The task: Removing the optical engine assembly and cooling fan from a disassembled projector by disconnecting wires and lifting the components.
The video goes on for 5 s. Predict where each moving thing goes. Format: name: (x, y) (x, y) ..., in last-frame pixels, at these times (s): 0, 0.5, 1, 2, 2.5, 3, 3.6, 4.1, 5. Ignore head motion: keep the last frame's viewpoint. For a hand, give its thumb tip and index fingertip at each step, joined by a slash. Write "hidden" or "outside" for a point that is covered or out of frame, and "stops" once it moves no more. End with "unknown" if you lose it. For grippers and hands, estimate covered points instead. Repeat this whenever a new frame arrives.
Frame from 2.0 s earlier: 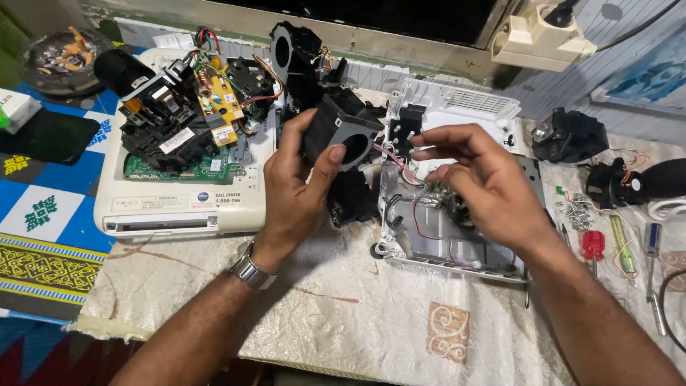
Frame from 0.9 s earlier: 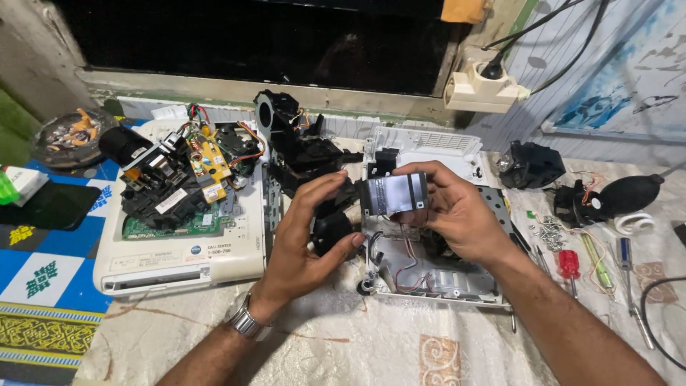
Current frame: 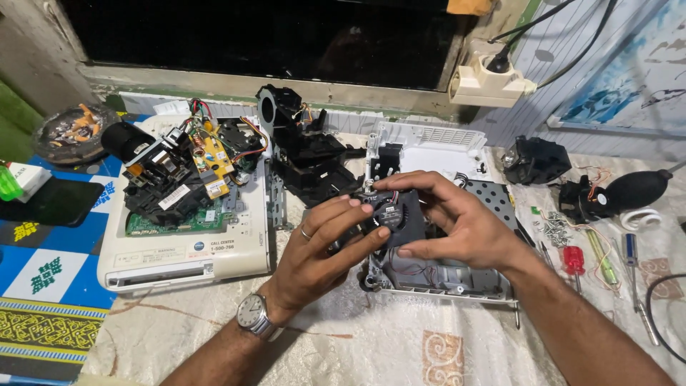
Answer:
black blower cooling fan: (394, 217) (388, 221) (389, 210) (397, 226) (396, 229) (387, 228) (381, 234) (388, 235) (382, 236)
left hand: (365, 235)/(391, 234) (354, 222)/(388, 219) (363, 233)/(358, 180) (389, 253)/(379, 192) (388, 254)/(379, 193) (375, 239)/(373, 194) (363, 223)/(365, 197) (367, 234)/(370, 202) (370, 229)/(369, 209)
right hand: (402, 254)/(390, 186) (393, 251)/(387, 197) (396, 243)/(386, 183) (397, 204)/(385, 203) (394, 211)/(389, 204) (395, 242)/(378, 202) (389, 272)/(369, 210) (395, 272)/(380, 206) (386, 269)/(374, 206)

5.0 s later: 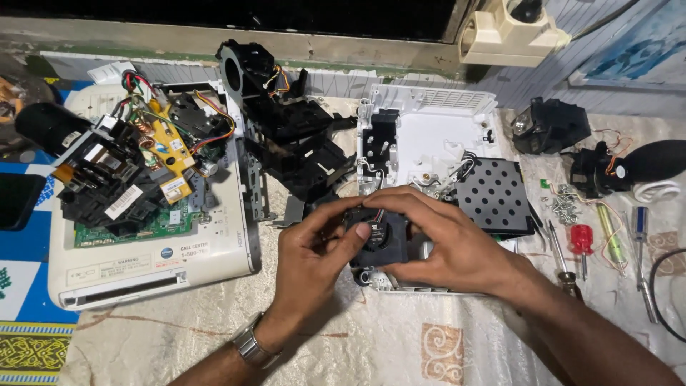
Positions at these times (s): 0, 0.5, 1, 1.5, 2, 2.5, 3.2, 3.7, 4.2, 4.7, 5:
black blower cooling fan: (378, 237) (383, 238) (386, 238) (377, 241) (380, 243) (383, 235) (386, 232) (379, 230) (377, 222) (365, 208) (367, 208)
left hand: (364, 231)/(362, 203) (388, 243)/(371, 206) (358, 223)/(370, 199) (362, 226)/(366, 202) (353, 244)/(362, 203) (368, 261)/(360, 198) (373, 260)/(365, 195) (358, 241)/(355, 183) (376, 252)/(359, 177) (367, 243)/(347, 174) (367, 242)/(347, 173)
right hand: (383, 272)/(369, 202) (390, 268)/(375, 204) (393, 273)/(380, 200) (385, 273)/(369, 204) (372, 250)/(370, 218) (390, 221)/(375, 213) (383, 244)/(382, 214) (390, 281)/(370, 196) (385, 264)/(387, 187) (388, 240)/(403, 229) (387, 239)/(388, 200)

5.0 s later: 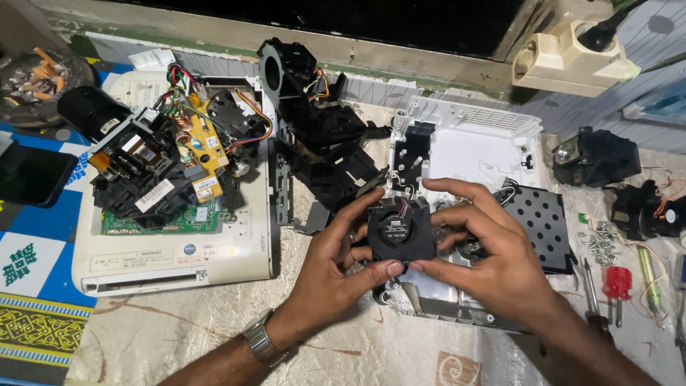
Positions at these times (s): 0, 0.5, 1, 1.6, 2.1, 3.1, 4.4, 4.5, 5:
left hand: (400, 268)/(383, 191) (401, 268)/(383, 192) (400, 266)/(383, 194) (400, 266)/(383, 192) (398, 266)/(382, 193) (394, 259)/(374, 184) (391, 258)/(370, 183) (391, 259)/(372, 185) (402, 269)/(388, 195)
right hand: (417, 264)/(424, 224) (421, 264)/(461, 257) (419, 267)/(419, 217) (419, 265)/(432, 243) (416, 267)/(418, 234) (423, 260)/(442, 175) (426, 254)/(421, 211) (431, 247)/(513, 134) (428, 247)/(425, 195)

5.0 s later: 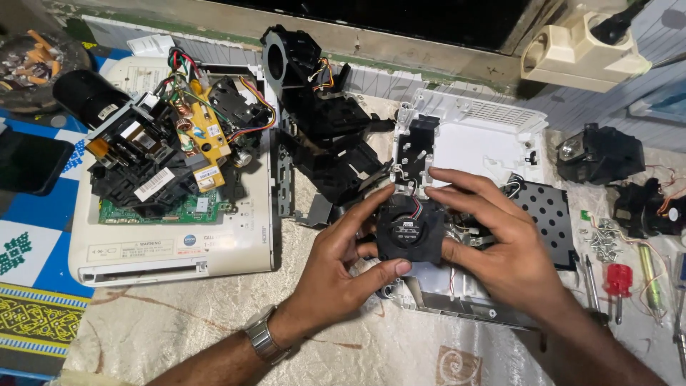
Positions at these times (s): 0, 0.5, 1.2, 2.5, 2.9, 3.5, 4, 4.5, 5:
black blower cooling fan: (409, 231) (412, 233) (417, 236) (414, 229) (422, 242) (421, 243) (414, 236) (414, 250) (409, 248)
left hand: (407, 263)/(394, 189) (409, 267)/(397, 192) (409, 268)/(399, 194) (407, 264)/(393, 192) (417, 281)/(407, 209) (415, 276)/(405, 203) (411, 272)/(397, 199) (400, 258)/(398, 220) (385, 241)/(393, 210)
right hand: (433, 242)/(431, 189) (429, 246)/(427, 196) (459, 223)/(438, 192) (449, 236)/(440, 202) (413, 256)/(426, 223) (463, 214)/(424, 209) (430, 266)/(423, 208) (444, 237)/(422, 220) (454, 229)/(423, 220)

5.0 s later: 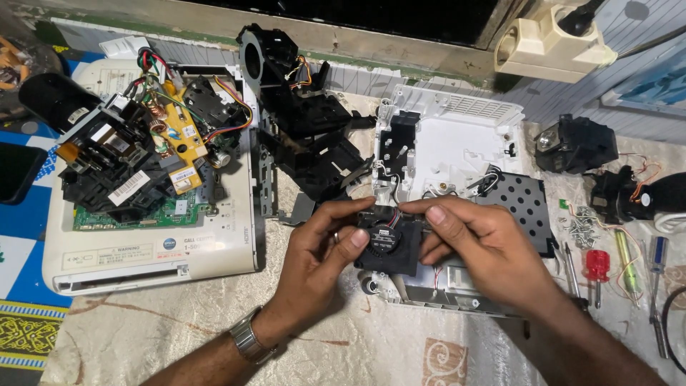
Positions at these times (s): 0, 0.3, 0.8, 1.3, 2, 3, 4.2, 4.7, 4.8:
black blower cooling fan: (388, 241) (382, 235) (386, 240) (397, 239) (397, 240) (374, 227) stops
left hand: (363, 235)/(371, 204) (351, 223)/(365, 196) (357, 231)/(373, 201) (366, 252)/(378, 206) (367, 251)/(379, 209) (347, 214)/(362, 190) (345, 214)/(362, 185) stops
right hand: (431, 220)/(402, 213) (427, 231)/(410, 208) (425, 237)/(413, 218) (426, 227)/(414, 212) (425, 229)/(413, 211) (402, 262)/(403, 233) (385, 266)/(395, 216) (385, 270)/(400, 227) (385, 271)/(399, 225)

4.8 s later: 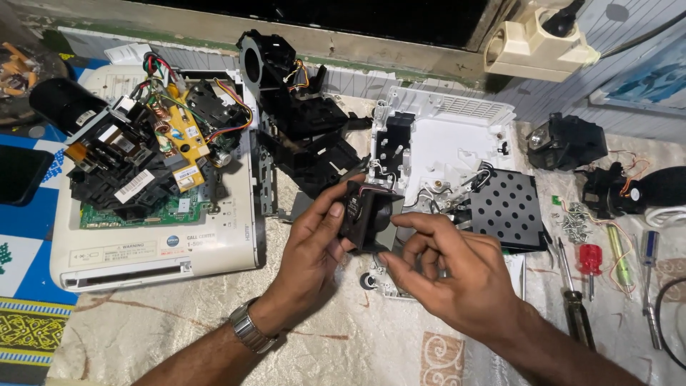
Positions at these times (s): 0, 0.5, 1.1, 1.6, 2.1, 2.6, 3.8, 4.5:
black blower cooling fan: (372, 218) (372, 218) (372, 217) (373, 217) (395, 220) (535, 135) (456, 175) (390, 198)
left hand: (340, 208)/(356, 181) (342, 210)/(357, 182) (339, 207)/(356, 179) (341, 209)/(356, 179) (363, 223)/(372, 183) (311, 180)/(310, 161) (339, 198)/(352, 174) (353, 196)/(364, 165)
right hand: (383, 264)/(395, 219) (383, 259)/(391, 210) (384, 263)/(401, 246) (384, 261)/(388, 223) (410, 252)/(424, 193) (534, 193)/(583, 110) (510, 182)/(448, 176) (477, 164)/(417, 224)

